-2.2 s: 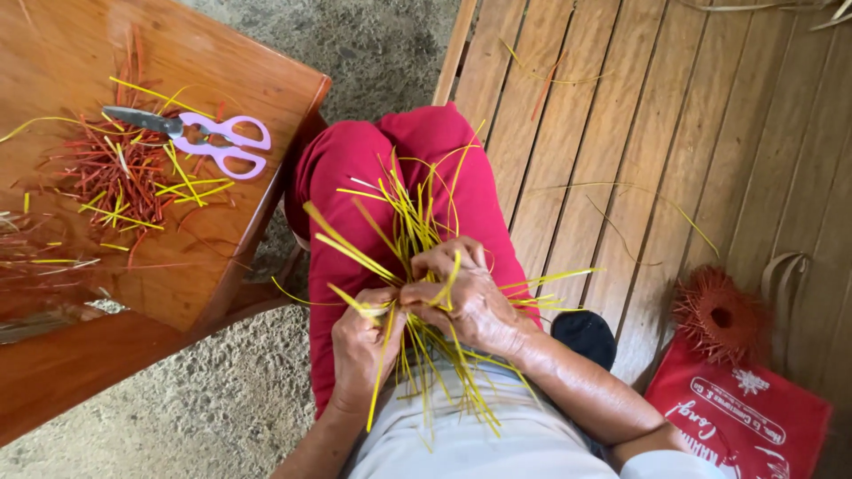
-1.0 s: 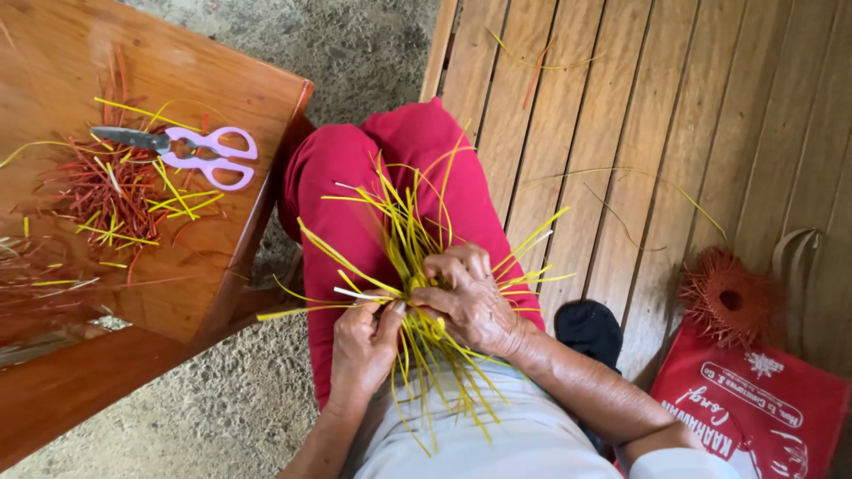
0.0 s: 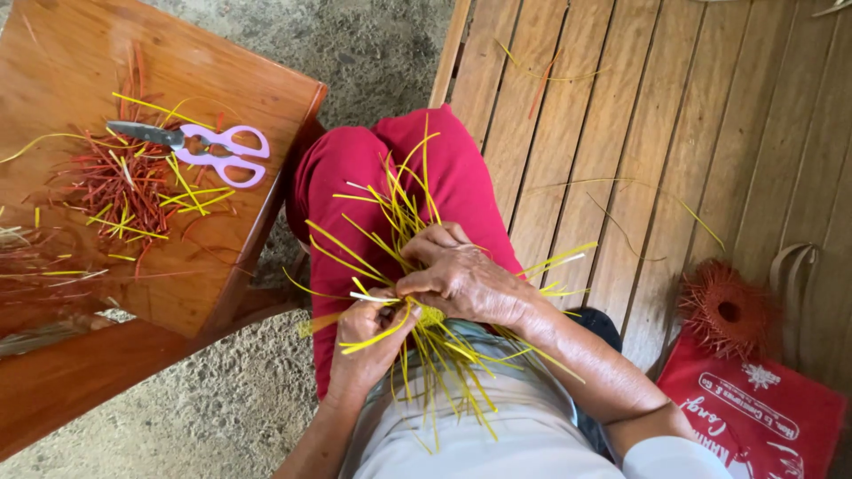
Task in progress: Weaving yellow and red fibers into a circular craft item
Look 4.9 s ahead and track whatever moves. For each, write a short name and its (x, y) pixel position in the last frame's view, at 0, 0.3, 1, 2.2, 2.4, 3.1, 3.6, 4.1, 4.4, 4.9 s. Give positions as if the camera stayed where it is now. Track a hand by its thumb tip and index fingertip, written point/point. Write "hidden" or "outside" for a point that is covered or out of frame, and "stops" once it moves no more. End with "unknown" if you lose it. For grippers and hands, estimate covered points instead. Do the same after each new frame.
left hand: (416, 311)/(406, 303) (411, 308)/(402, 299) (402, 302)/(398, 297) (411, 304)/(403, 290) (409, 303)/(406, 290) (408, 304)/(402, 298) (392, 307)/(402, 292) (406, 301)/(401, 293) stops
right hand: (415, 302)/(402, 295) (416, 297)/(409, 291) (429, 332)/(413, 313) (433, 314)/(421, 301) (425, 295)/(419, 285) (413, 297)/(411, 281) (434, 322)/(422, 306) (440, 311)/(436, 299) (431, 285)/(429, 282) (436, 295)/(444, 293)

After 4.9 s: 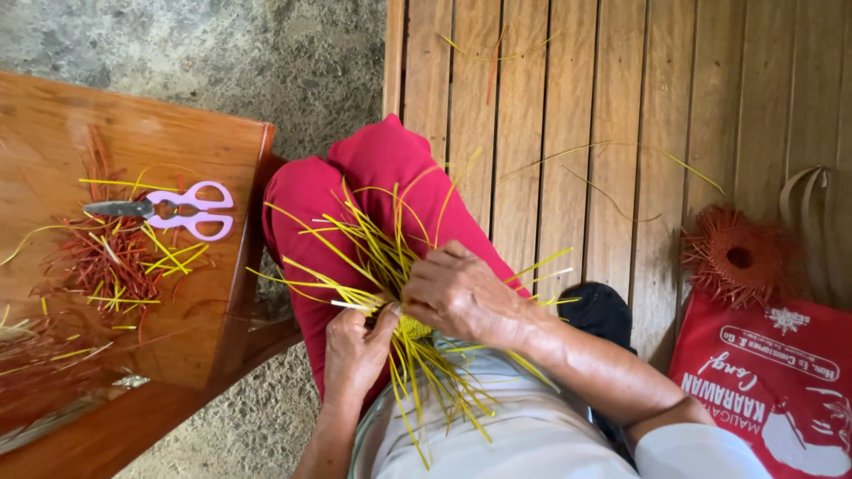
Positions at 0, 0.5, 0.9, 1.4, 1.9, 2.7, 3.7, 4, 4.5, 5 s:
yellow woven fiber piece: (410, 317) (408, 311) (404, 310) (416, 311) (401, 304) (421, 311) (421, 300) (409, 308) stops
long yellow fiber strand: (616, 144) (616, 144) (616, 144) (616, 144) (616, 144) (616, 144) (615, 159) (544, 146) (515, 223) (468, 264)
left hand: (395, 312)/(385, 303) (390, 315)/(384, 304) (391, 313)/(383, 303) (393, 318)/(385, 306) (389, 311)/(378, 305) (402, 312)/(389, 307) (416, 315)/(388, 305) (353, 357)/(344, 346) (364, 359)/(363, 346) (314, 352)/(312, 339)
right hand: (406, 305)/(414, 302) (410, 306)/(414, 298) (406, 311)/(408, 298) (418, 315)/(420, 312) (430, 356)/(395, 342) (443, 387)/(410, 388) (555, 157)/(552, 151) (614, 127)/(600, 122) (398, 357)/(387, 332) (412, 316)/(412, 309)

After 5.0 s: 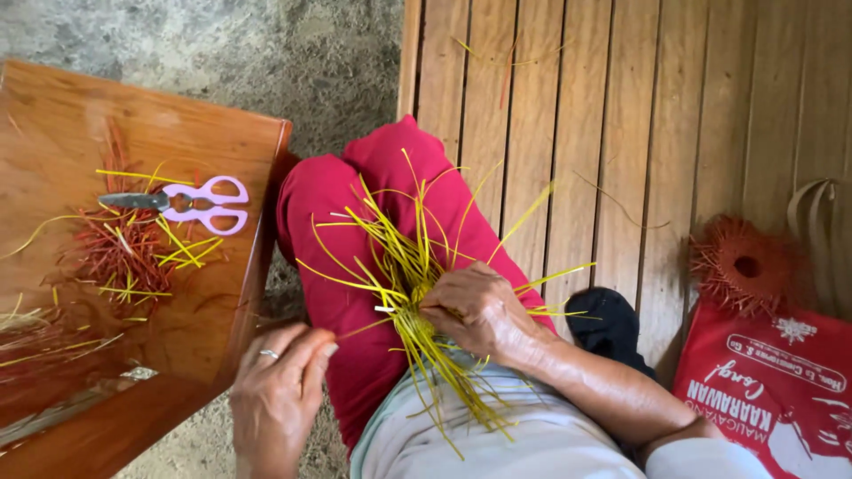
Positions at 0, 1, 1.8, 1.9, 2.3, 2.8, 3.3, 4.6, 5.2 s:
yellow woven fiber piece: (421, 303) (420, 309) (418, 315) (413, 316) (406, 322) (412, 326) (410, 324) (398, 328) (408, 328)
left hand: (326, 350)/(324, 337) (395, 319)/(389, 308) (393, 324)/(392, 319) (394, 323)/(393, 320) (394, 322)/(393, 316) (390, 323)/(391, 313) (391, 321)/(394, 315) (388, 329)/(387, 317) (389, 328)/(387, 319)
right hand: (426, 315)/(427, 309) (428, 309)/(422, 298) (438, 319)/(424, 302) (426, 319)/(415, 301) (425, 324)/(399, 310) (403, 316)/(382, 310) (404, 328)/(389, 313) (414, 339)/(394, 329) (397, 314)/(392, 310)

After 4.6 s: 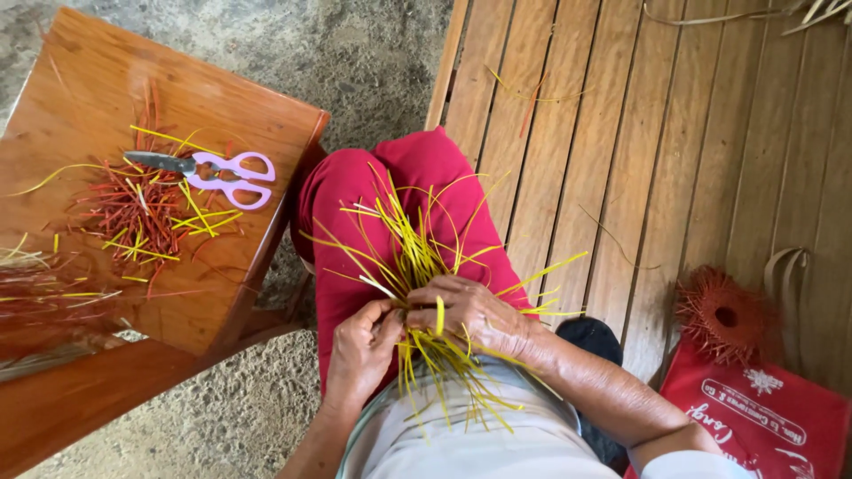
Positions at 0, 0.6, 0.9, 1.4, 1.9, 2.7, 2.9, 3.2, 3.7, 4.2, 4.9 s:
right hand: (430, 332)/(412, 319) (416, 305)/(411, 301) (418, 307)/(413, 302) (420, 317)/(410, 304) (419, 325)/(416, 315) (427, 333)/(411, 313) (421, 320)/(415, 305) (417, 304)/(413, 298) (425, 313)/(414, 306) (440, 329)/(425, 318) (423, 309)/(421, 303)

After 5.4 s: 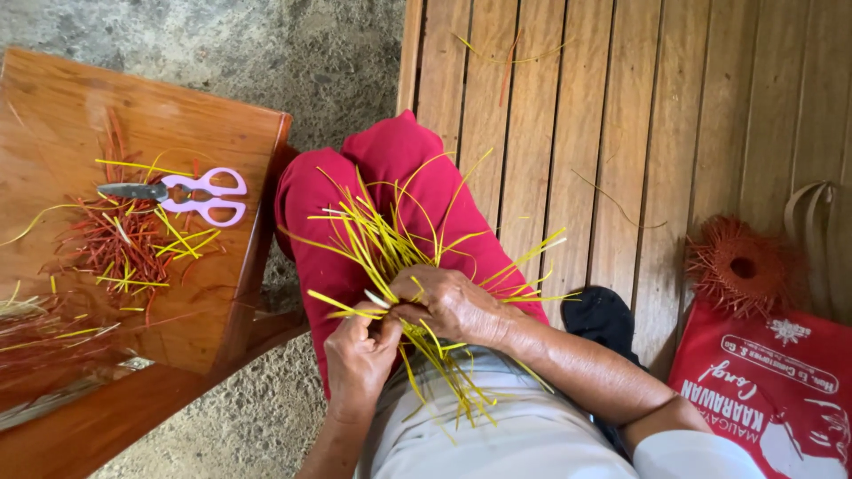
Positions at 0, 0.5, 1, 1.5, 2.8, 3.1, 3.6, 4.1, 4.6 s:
right hand: (397, 315)/(391, 300) (416, 326)/(396, 315) (415, 325)/(402, 313) (404, 310)/(391, 294) (414, 325)/(402, 310) (408, 305)/(407, 302) (411, 319)/(400, 310) (411, 303)/(408, 299) (412, 301)/(408, 298)

